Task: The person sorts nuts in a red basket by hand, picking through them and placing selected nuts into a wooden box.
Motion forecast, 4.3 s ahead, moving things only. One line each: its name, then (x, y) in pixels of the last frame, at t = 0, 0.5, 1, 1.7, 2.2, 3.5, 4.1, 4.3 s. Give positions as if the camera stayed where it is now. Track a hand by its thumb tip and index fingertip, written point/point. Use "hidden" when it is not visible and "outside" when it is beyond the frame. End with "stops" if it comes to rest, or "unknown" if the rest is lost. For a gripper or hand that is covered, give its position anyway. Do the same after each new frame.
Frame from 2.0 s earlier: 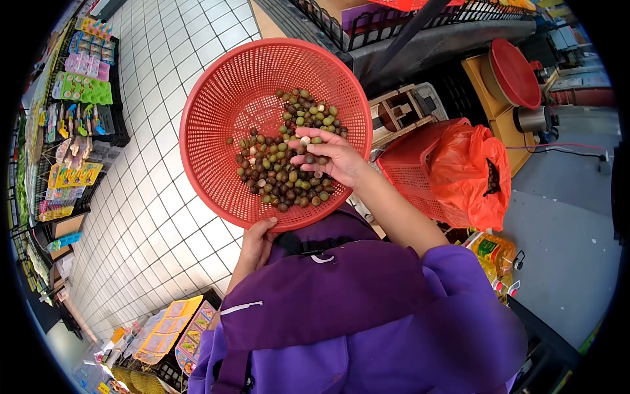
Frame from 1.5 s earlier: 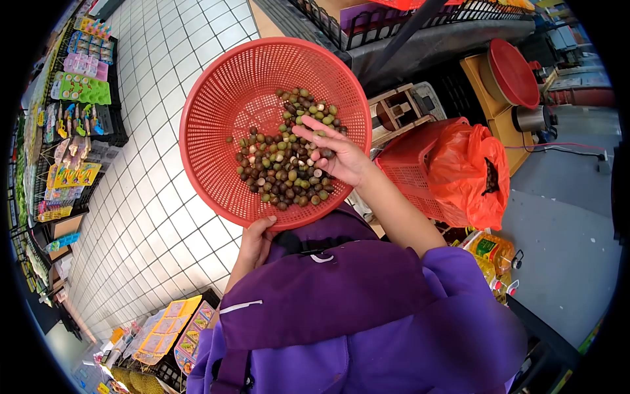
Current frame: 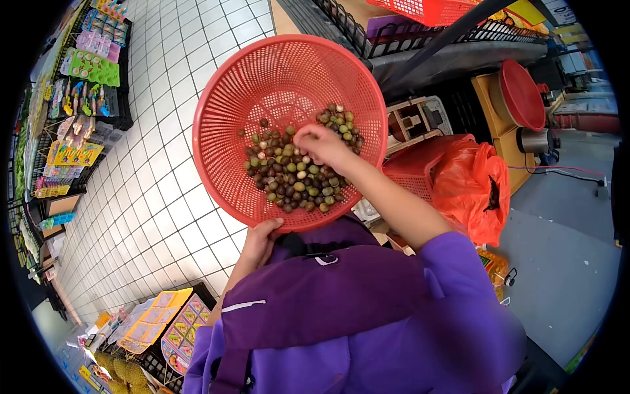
red plastic basket: (289, 133) (288, 132) (287, 133) (258, 130) (251, 122) (289, 129) (270, 132) (261, 134)
handful of green and brown nuts: hidden (349, 140) (401, 134) hidden hidden hidden hidden hidden
handful of green and brown nuts: hidden hidden hidden hidden hidden (300, 180) (400, 137) (387, 131)
left hand: (279, 221)/(281, 206) (276, 218)/(279, 204) (276, 217)/(281, 205) (255, 213)/(260, 203) (253, 212)/(256, 198) (282, 214)/(284, 198) (266, 215)/(270, 202) (258, 218)/(264, 206)
right hand: (297, 141)/(296, 140) (364, 120)/(337, 119) (406, 121)/(398, 115) (367, 159)/(364, 156) (315, 155)/(318, 143) (293, 171)/(280, 166) (411, 123)/(397, 121) (405, 123)/(395, 123)

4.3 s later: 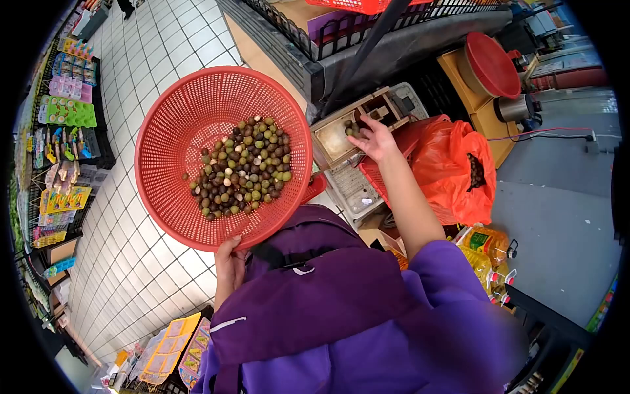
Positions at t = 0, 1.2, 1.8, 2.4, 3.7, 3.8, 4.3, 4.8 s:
red plastic basket: (223, 158) (249, 146) (248, 147) (249, 150) (243, 149) (244, 148) (240, 151) (215, 178)
handful of green and brown nuts: hidden (212, 186) (258, 177) (277, 174) hidden hidden hidden hidden
left hand: (234, 239)/(239, 226) (257, 236)/(259, 223) (255, 234)/(256, 218) (256, 234)/(254, 217) (254, 233)/(253, 219) (254, 233)/(256, 219) (255, 236)/(258, 226) (252, 250)/(252, 242)
right hand: (369, 117)/(359, 119) (207, 196)/(216, 177) (257, 149)/(233, 161) (274, 148)/(258, 153) (339, 112)/(333, 107) (273, 165)/(267, 157) (228, 213)/(227, 192) (221, 233)/(219, 227)

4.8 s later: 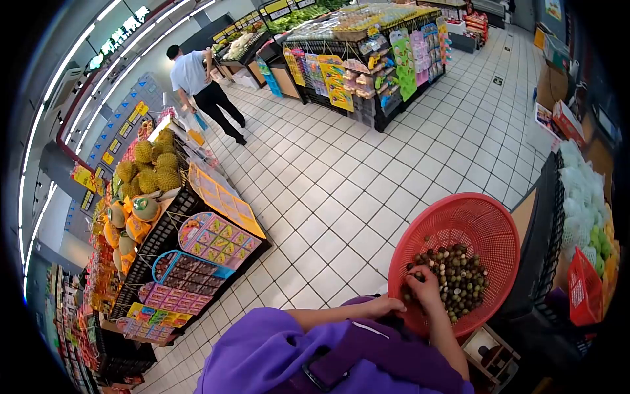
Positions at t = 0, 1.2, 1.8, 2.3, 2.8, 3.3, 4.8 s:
red plastic basket: (455, 264) (461, 269) (461, 275) stops
left hand: (404, 307)/(409, 305) (404, 295)/(412, 291) (400, 300)/(407, 297) (402, 298)/(409, 295) (402, 300)/(410, 293) (402, 304)/(408, 303) (402, 298)/(410, 294)
right hand: (409, 278)/(412, 275) (470, 310)/(472, 309) (448, 283)/(455, 282) (494, 329)/(491, 316) (506, 328)/(510, 324) (441, 258)/(445, 254) (487, 347)/(500, 327)

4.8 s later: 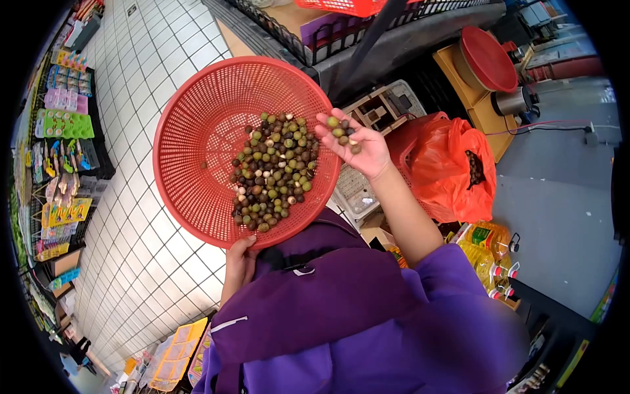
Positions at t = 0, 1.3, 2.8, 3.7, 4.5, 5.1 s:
red plastic basket: (246, 153) (238, 154) (249, 153) (242, 158) (234, 161) (223, 158)
handful of green and brown nuts: hidden hidden (251, 206) (337, 143) hidden hidden
left hand: (251, 239)/(251, 221) (248, 238)/(245, 219) (256, 241)/(256, 225) (249, 240)/(253, 228) (247, 241)/(249, 228) (238, 241)/(240, 226)
right hand: (355, 136)/(334, 111) (246, 146)/(236, 146) (241, 196)/(237, 202) (344, 140)/(333, 121) (363, 127)/(356, 125) (286, 173)/(287, 166)

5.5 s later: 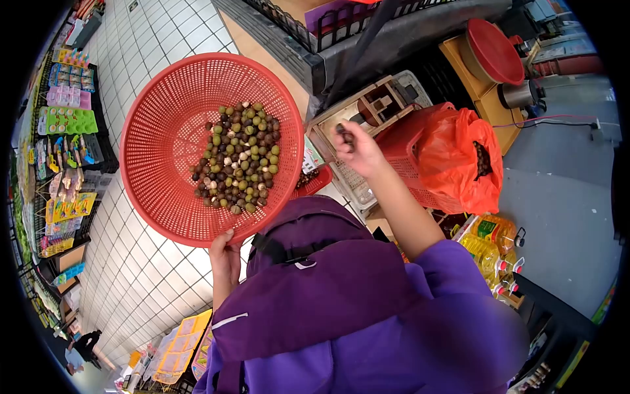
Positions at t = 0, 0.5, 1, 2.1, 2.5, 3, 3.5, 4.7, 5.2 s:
red plastic basket: (212, 150) (208, 152) (205, 158) (206, 169) (198, 175) (197, 173) (202, 187) (205, 188) (208, 187)
handful of green and brown nuts: (345, 135) (347, 149) (351, 138) hidden hidden hidden hidden hidden hidden
left hand: (227, 231)/(230, 219) (223, 232)/(226, 219) (224, 237)/(225, 223) (218, 241)/(222, 235) (207, 241)/(209, 231) (215, 249)/(217, 237) (219, 262)/(223, 250) (224, 265)/(225, 249) (227, 262)/(227, 246)
right hand: (343, 123)/(334, 133) (360, 135)/(344, 133) (360, 128)/(352, 123) (349, 162)/(352, 158) (352, 153)/(355, 148) (308, 163)/(310, 151) (242, 181)/(239, 175) (211, 217)/(208, 209) (205, 216)/(206, 215)

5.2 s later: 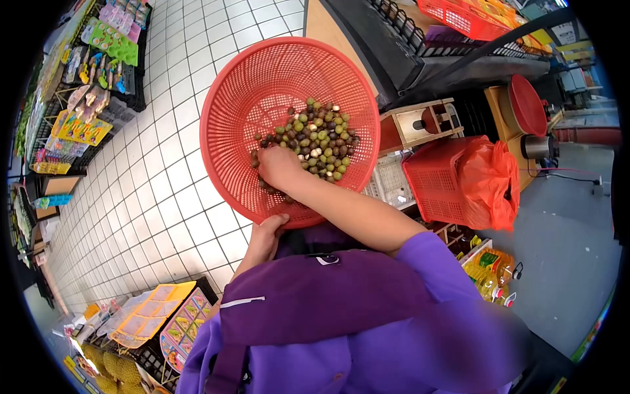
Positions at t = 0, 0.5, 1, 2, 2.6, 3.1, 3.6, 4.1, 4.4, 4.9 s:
red plastic basket: (289, 132) (240, 122) (249, 120) (281, 124) (267, 121) (268, 125) (256, 128) (258, 128) (247, 128) (248, 124)
left hand: (283, 216)/(283, 201) (240, 206)/(241, 192) (247, 210)/(251, 198) (270, 216)/(270, 199) (269, 218)/(266, 200) (269, 219)/(263, 199) (263, 218)/(265, 204) (265, 222)/(261, 205) (259, 216)/(261, 204) (255, 212)/(258, 201)
right hand: (266, 164)/(266, 163) (379, 121)/(367, 124) (344, 96)/(342, 87) (314, 123)/(319, 115) (329, 82)/(318, 79) (325, 119)/(333, 112) (340, 105)/(343, 103) (309, 101)/(310, 97) (364, 130)/(371, 126) (333, 126)/(329, 117)

